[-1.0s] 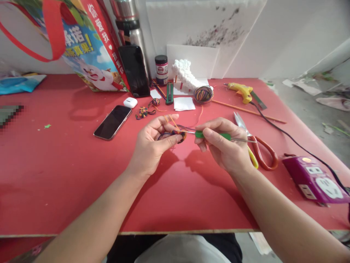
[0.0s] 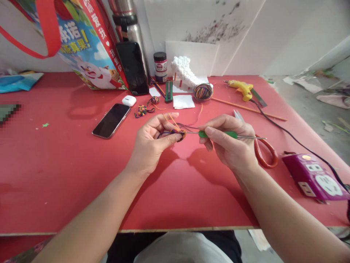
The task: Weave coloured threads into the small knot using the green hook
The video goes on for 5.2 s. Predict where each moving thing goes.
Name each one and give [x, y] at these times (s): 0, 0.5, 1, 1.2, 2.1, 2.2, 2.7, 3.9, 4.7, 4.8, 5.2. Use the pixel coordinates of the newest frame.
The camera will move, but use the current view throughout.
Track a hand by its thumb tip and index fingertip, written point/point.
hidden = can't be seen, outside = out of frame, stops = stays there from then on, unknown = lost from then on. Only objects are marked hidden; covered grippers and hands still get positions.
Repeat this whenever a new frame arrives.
green-handled crochet hook: [218, 134] [217, 135] [217, 133] [216, 132] [209, 134] [208, 134] [216, 135] [219, 133] [223, 135] [221, 136] [212, 145]
left hand: [186, 134]/[177, 116] [186, 135]/[177, 117] [189, 137]/[178, 118] [189, 137]/[178, 117] [185, 132]/[174, 110] [184, 132]/[174, 110] [189, 137]/[179, 112] [184, 132]/[181, 110] [186, 131]/[179, 109] [186, 131]/[177, 109] [183, 128]/[173, 110]
right hand: [203, 130]/[206, 131] [203, 130]/[205, 131] [202, 128]/[205, 128] [201, 127]/[205, 128] [199, 126]/[193, 124] [199, 126]/[192, 124] [204, 125]/[198, 131] [210, 123]/[207, 128] [209, 127]/[202, 130] [208, 127]/[200, 132] [201, 134]/[187, 139]

